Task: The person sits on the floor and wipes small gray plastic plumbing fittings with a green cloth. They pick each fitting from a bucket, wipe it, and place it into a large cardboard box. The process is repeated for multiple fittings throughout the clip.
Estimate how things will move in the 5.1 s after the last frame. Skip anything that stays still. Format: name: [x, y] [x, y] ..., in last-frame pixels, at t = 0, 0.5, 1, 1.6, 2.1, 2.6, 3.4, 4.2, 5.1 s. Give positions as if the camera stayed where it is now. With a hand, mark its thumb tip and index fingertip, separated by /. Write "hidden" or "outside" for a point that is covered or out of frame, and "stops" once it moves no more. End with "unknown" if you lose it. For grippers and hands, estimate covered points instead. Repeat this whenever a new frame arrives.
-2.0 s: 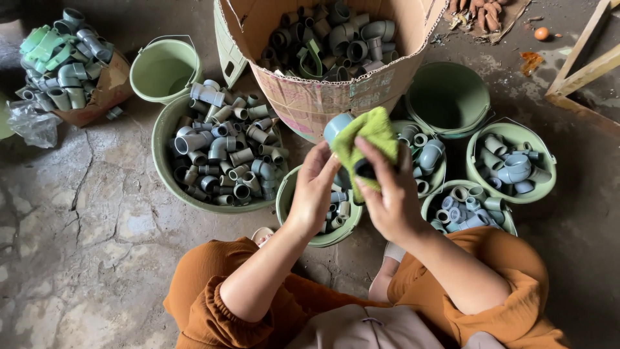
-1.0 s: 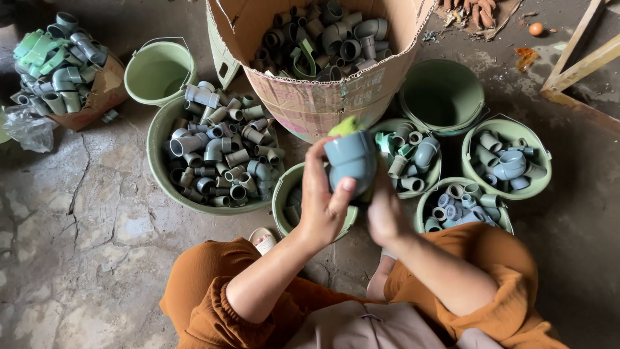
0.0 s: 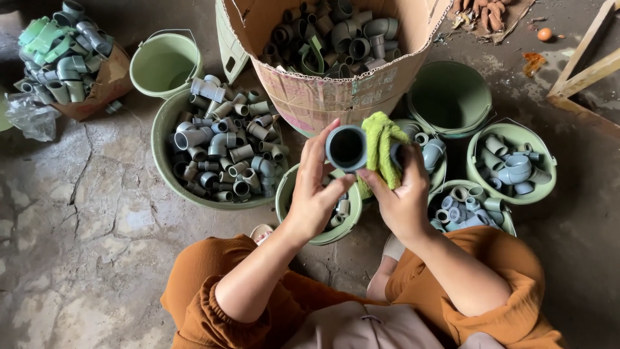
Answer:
green cloth with dark trim: [383, 148] [366, 149] [332, 181] [355, 177] [364, 183] [353, 180] [357, 129] [362, 134] [356, 141]
blue-gray elbow fitting: [348, 148] [324, 151] [284, 131] [323, 51] hidden hidden hidden hidden hidden
gray straight pipe fitting: hidden hidden hidden hidden hidden hidden [364, 159] [357, 161] [345, 161]
left hand: [353, 180]/[336, 124] [340, 148]/[330, 130] [261, 118]/[286, 115] [340, 63]/[312, 44] [330, 152]/[322, 138] [296, 212]/[296, 211] [363, 172]/[354, 155] [356, 164]/[350, 149] [348, 159]/[345, 157]
right hand: [360, 166]/[387, 147] [369, 156]/[369, 139] [349, 200]/[336, 187] [381, 190]/[357, 174] [381, 197]/[367, 186] [370, 196]/[356, 185] [386, 138]/[376, 135] [375, 143]/[367, 140] [350, 160]/[356, 121]

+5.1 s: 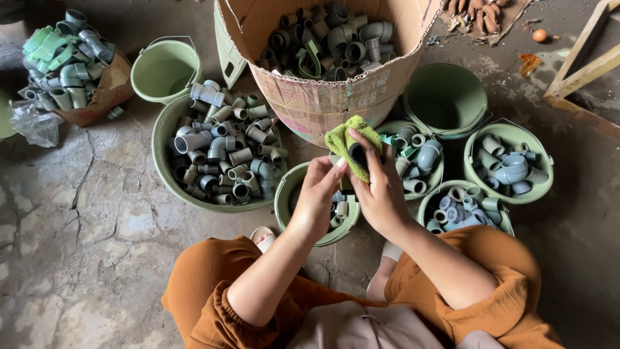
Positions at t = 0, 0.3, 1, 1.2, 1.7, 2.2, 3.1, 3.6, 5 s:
green cloth with dark trim: [353, 143] [362, 146] [367, 139] [360, 153] [375, 140] [377, 145] [368, 154] [371, 159] [372, 139]
gray straight pipe fitting: [343, 163] [346, 163] [361, 172] [360, 177] [342, 158] [350, 169] hidden hidden hidden
left hand: [345, 161]/[343, 160] [343, 163]/[348, 157] [371, 185]/[357, 156] [359, 176]/[357, 156] [351, 171]/[341, 142] [363, 176]/[344, 151] [333, 125]/[314, 95] [312, 208]/[302, 191] [356, 184]/[343, 144]
right hand: [347, 162]/[352, 123] [358, 149]/[365, 129] [386, 144]/[368, 144] [371, 149]/[352, 152] [367, 165]/[384, 133] [378, 149]/[389, 138] [376, 173]/[370, 145] [380, 175]/[374, 157] [349, 152]/[369, 133]

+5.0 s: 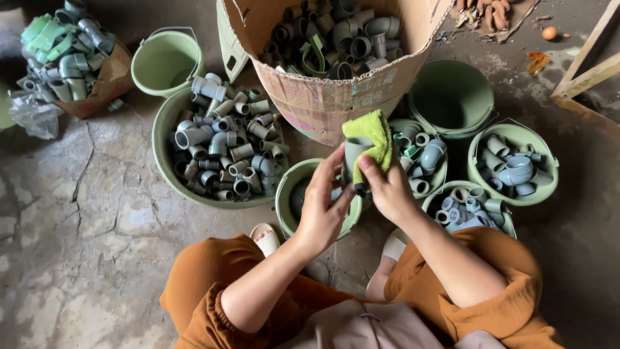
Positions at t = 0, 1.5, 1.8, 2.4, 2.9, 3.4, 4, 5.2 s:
green cloth with dark trim: [373, 139] [367, 143] [368, 143] [368, 143] [369, 144] [369, 143] [356, 139] [425, 109]
wide gray pipe coupling: [356, 158] [351, 168] [352, 168] [352, 170] [351, 170] [347, 175] [355, 180] [302, 106]
left hand: [356, 185]/[343, 143] [343, 169]/[328, 149] [357, 169]/[347, 157] [355, 167]/[352, 157] [364, 174]/[345, 167] [367, 179]/[339, 171] [357, 179]/[359, 155] [325, 119]/[304, 98]
right hand: [350, 151]/[370, 132] [372, 152]/[372, 140] [373, 150]/[374, 137] [376, 151]/[377, 139] [369, 154]/[385, 140] [369, 158]/[381, 137] [374, 146]/[353, 155] [439, 115]/[440, 112]

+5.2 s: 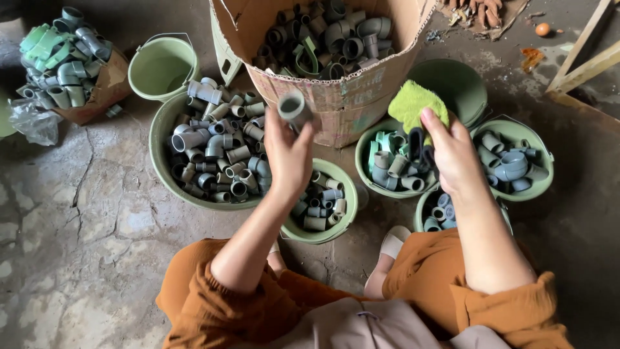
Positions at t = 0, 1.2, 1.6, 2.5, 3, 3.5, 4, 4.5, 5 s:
green cloth with dark trim: [417, 111] [405, 118] [400, 118] [380, 119] [356, 139] [336, 151] [369, 148] [406, 129] [369, 156]
gray threaded pipe adapter: hidden hidden hidden [321, 165] [353, 165] [313, 146] [330, 136] [349, 153] [361, 175]
left hand: [318, 122]/[296, 102] [312, 227]/[303, 215] [303, 220]/[301, 221] [320, 171]/[313, 175] [369, 181]/[355, 175] [308, 142]/[310, 148] [311, 140]/[313, 142] [355, 168]/[342, 164] [363, 177]/[354, 157]
right hand: [430, 117]/[432, 113] [405, 117]/[408, 106] [399, 116]/[403, 106] [378, 114]/[384, 109] [355, 133]/[351, 132] [343, 177]/[319, 161] [382, 152]/[378, 116] [419, 132]/[401, 111] [383, 158]/[362, 157]

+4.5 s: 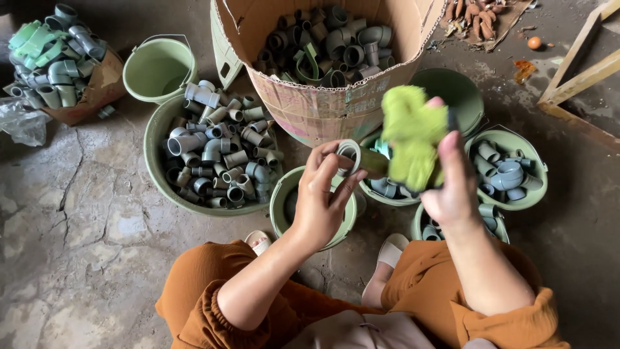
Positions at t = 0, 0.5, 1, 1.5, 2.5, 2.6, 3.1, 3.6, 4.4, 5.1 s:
green cloth with dark trim: [415, 136] [374, 162] [366, 158] [368, 158] [364, 146] [376, 194] [380, 159] [397, 133] [382, 154] [359, 192]
gray threaded pipe adapter: [356, 159] [367, 181] [341, 164] [343, 161] [374, 176] [356, 156] [326, 65] hidden hidden hidden
left hand: [363, 174]/[350, 169] [373, 183]/[363, 163] [366, 171]/[349, 148] [354, 165]/[345, 153] [386, 196]/[369, 155] [368, 178]/[354, 137] [338, 80]/[314, 44] [384, 153]/[359, 152] [364, 185]/[353, 189] [315, 181]/[310, 191]
right hand: [429, 139]/[409, 117] [388, 164]/[366, 162] [357, 171]/[366, 154] [362, 170]/[374, 137] [387, 156]/[379, 152] [378, 153]/[357, 155] [409, 136]/[368, 139] [414, 148]/[398, 127] [372, 137]/[367, 134] [368, 202]/[356, 189]

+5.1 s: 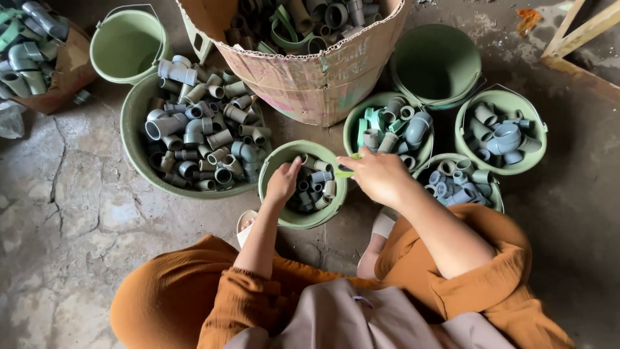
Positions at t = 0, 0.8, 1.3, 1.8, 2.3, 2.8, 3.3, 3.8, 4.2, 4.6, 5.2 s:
green cloth with dark trim: [347, 167] [325, 166] [322, 118] [343, 122] [345, 132] [333, 126] [328, 145] [325, 167] [348, 185] [340, 132] [382, 122]
small gray-green pipe fitting: hidden hidden [309, 137] [296, 122] [340, 149] [331, 149] [305, 144] [284, 134] [338, 153] hidden hidden
left hand: [303, 158]/[299, 168] [313, 209]/[313, 202] [312, 137]/[315, 132] [281, 127]/[291, 118] [347, 160]/[338, 143] [343, 165]/[317, 134] [291, 138]/[301, 135] [259, 123]/[288, 106] [346, 162]/[338, 135] [328, 156]/[324, 131] [316, 34]/[294, 22]
right hand: [356, 176]/[343, 164] [337, 174]/[320, 164] [319, 129]/[316, 106] [347, 142]/[333, 124] [347, 117]/[350, 99] [354, 149]/[348, 107] [323, 163]/[322, 128] [334, 161]/[322, 135] [342, 156]/[330, 144] [343, 159]/[329, 135] [391, 114]/[385, 92]

